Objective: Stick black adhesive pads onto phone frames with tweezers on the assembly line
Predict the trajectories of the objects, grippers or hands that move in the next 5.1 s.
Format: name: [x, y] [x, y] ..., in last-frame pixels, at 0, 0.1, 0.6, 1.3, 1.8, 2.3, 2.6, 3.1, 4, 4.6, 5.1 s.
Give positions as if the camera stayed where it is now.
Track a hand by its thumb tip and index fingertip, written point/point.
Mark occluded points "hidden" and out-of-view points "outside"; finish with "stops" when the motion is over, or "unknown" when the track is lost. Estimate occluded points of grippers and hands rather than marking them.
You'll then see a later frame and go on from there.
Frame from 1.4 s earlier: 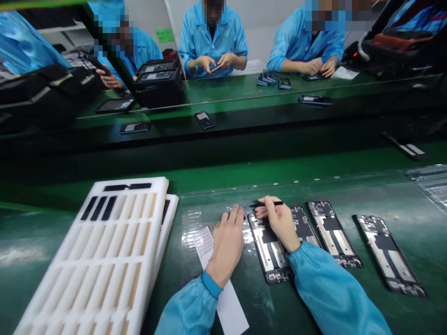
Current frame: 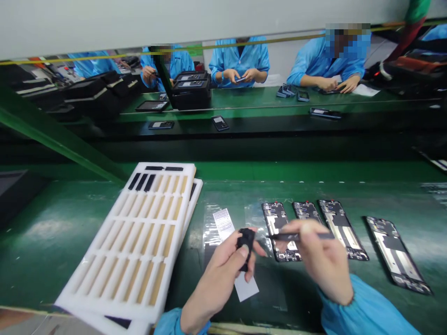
black tweezers: [300, 236] [305, 206] [251, 219] [246, 214] [269, 202] [289, 202] [288, 203] [367, 226] hidden hidden [324, 229]
black plastic phone part: [245, 246] [218, 234] [231, 245] [234, 244] [231, 241] [267, 244] [271, 250] [294, 251] [293, 250] [292, 249] [288, 255]
left hand: [245, 243]/[252, 233] [224, 239]/[223, 223] [216, 252]/[229, 232] [219, 251]/[232, 230] [219, 246]/[230, 228] [264, 247]/[271, 240] [262, 254]/[272, 240] [275, 262]/[291, 248] [279, 258]/[296, 250] [278, 249]/[292, 237] [216, 252]/[216, 245]
right hand: [305, 220]/[289, 225] [306, 203]/[292, 206] [249, 215]/[246, 222] [240, 214]/[238, 220] [268, 195]/[261, 199] [286, 196]/[278, 200] [286, 197]/[278, 200] [360, 228]/[343, 208] [319, 285]/[301, 244] [317, 286]/[296, 250] [335, 207]/[304, 221]

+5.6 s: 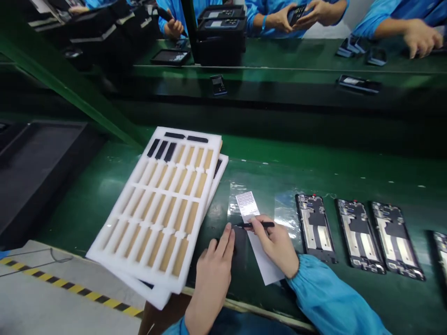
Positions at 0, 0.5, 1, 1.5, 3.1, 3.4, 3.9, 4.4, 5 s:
black tweezers: [255, 225] [280, 246] [293, 258] [365, 193] [353, 207] [366, 220] [411, 267] [318, 235] [269, 218]
black plastic phone part: [239, 245] [236, 250] [247, 257] [229, 222] [301, 200] [313, 215] [332, 244] [231, 230] [249, 235]
left hand: [217, 254]/[232, 232] [240, 247]/[250, 242] [252, 252]/[261, 247] [237, 224]/[237, 215] [307, 204]/[313, 204] [322, 222]/[331, 223] [341, 251]/[359, 242] [236, 234]/[236, 218] [231, 240]/[243, 220]
right hand: [253, 220]/[247, 224] [281, 240]/[267, 237] [290, 251]/[275, 247] [354, 194]/[340, 191] [356, 200]/[332, 206] [364, 212]/[341, 216] [409, 261]/[380, 256] unknown

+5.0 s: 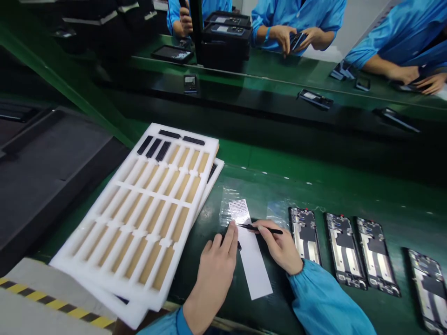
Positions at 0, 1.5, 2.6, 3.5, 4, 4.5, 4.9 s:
black tweezers: [261, 229] [385, 244] [364, 223] [366, 223] outside [401, 326] hidden
black plastic phone part: [239, 246] [275, 246] [330, 214] [362, 250] [385, 276] [395, 291] [392, 292]
left hand: [220, 250]/[234, 229] [261, 254]/[269, 239] [305, 238]/[329, 222] [312, 228]/[330, 219] [351, 277]/[368, 275] [333, 276]/[367, 275] [334, 273]/[368, 267]
right hand: [260, 228]/[252, 227] [387, 235]/[364, 226] [366, 219]/[346, 218] [364, 219]/[347, 217] outside/[437, 245] [394, 326]/[389, 281] [366, 314]/[351, 270]

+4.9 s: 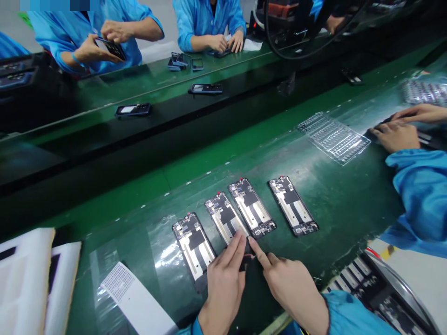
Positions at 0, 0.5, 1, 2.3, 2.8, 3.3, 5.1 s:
black tweezers: hidden hidden hidden [201, 249] [198, 213] [191, 212] [289, 333]
black plastic phone part: [247, 261] [243, 252] [243, 248] [190, 182] stops
black plastic phone part: hidden hidden hidden [122, 259] [107, 320] outside hidden
left hand: [232, 263]/[246, 236] [230, 266]/[239, 242] [229, 257]/[235, 230] [127, 263]/[130, 247] unknown
right hand: [275, 266]/[251, 238] [270, 266]/[253, 237] [274, 267]/[251, 238] [190, 212]/[189, 241] [195, 197]/[197, 210] [181, 205]/[184, 216] outside/[276, 303]

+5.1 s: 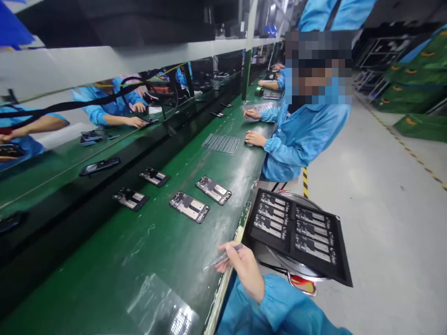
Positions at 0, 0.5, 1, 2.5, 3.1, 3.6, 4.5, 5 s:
black tweezers: [225, 256] [246, 209] [142, 210] hidden [124, 249] [135, 241] [128, 244] [110, 288]
black plastic phone part: hidden hidden outside outside outside [116, 326] [105, 300] [86, 333]
right hand: [228, 244]/[219, 250] [247, 203]/[241, 200] [130, 204]/[134, 205] outside/[109, 334] [113, 250]/[130, 247] [126, 240]/[139, 241] [120, 242]/[126, 249] [104, 283]/[109, 294]

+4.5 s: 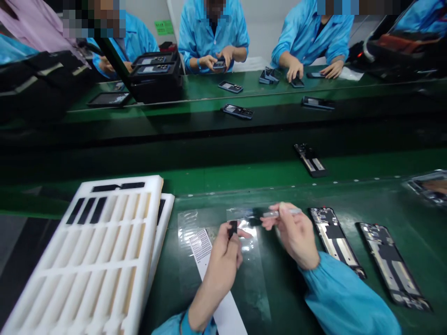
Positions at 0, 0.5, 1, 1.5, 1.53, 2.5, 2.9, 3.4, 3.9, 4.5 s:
black tweezers: [279, 213] [282, 266] [302, 294] [215, 269] [216, 270] [221, 257] [218, 255] [224, 257] [231, 260] [224, 259]
black plastic phone part: [233, 229] [242, 269] [236, 311] hidden hidden hidden hidden hidden [199, 277] hidden
left hand: [236, 232]/[242, 226] [248, 275]/[259, 275] [229, 312]/[248, 302] [168, 333]/[187, 291] outside/[186, 292] [190, 300]/[203, 265] [191, 299]/[204, 267] [190, 297]/[204, 266] [185, 296]/[196, 266] [184, 294]/[201, 263]
right hand: [279, 207]/[268, 210] [285, 258]/[270, 262] [304, 271]/[286, 266] [213, 264]/[212, 266] [213, 267]/[211, 269] [223, 253]/[216, 258] [218, 256]/[210, 258] [224, 252]/[216, 247] [232, 257]/[225, 256] [225, 258]/[217, 259]

